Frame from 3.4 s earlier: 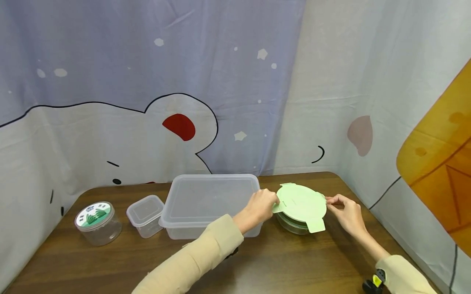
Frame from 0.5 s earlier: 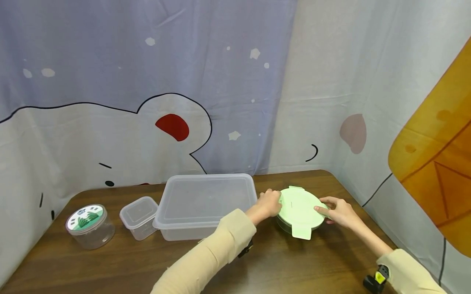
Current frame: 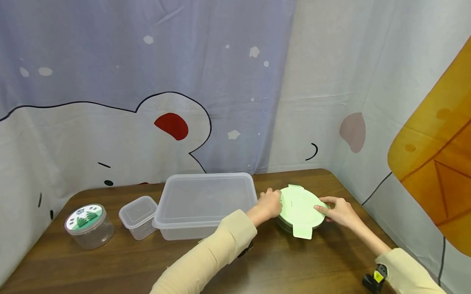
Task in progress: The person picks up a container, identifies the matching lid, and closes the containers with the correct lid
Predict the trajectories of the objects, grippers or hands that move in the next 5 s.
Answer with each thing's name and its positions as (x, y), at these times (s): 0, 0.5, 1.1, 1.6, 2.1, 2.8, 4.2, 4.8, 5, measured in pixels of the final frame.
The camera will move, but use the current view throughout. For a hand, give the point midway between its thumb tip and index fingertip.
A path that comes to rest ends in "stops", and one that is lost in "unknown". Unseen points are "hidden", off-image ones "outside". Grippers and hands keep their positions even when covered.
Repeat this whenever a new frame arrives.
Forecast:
left hand: (279, 200) (280, 201) (281, 201) (282, 201) (281, 203) (280, 204) (306, 207) (306, 209) unknown
right hand: (315, 202) (315, 202) (317, 201) (317, 202) (317, 202) (316, 202) (312, 190) (296, 186) (296, 187)

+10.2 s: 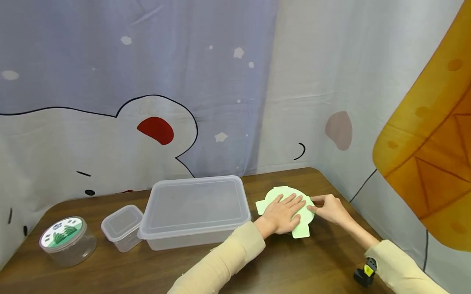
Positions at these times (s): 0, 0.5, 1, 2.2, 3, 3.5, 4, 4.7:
right hand: (307, 202) (308, 203) (308, 202) (306, 199) (290, 191) (288, 193) stops

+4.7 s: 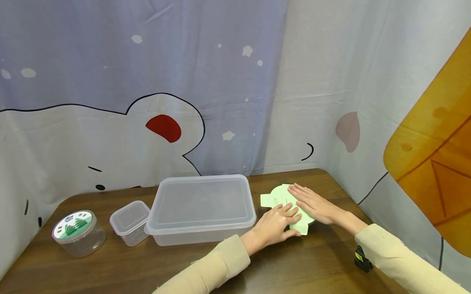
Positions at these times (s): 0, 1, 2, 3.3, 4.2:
left hand: (300, 223) (299, 222) (294, 212) (280, 201) unknown

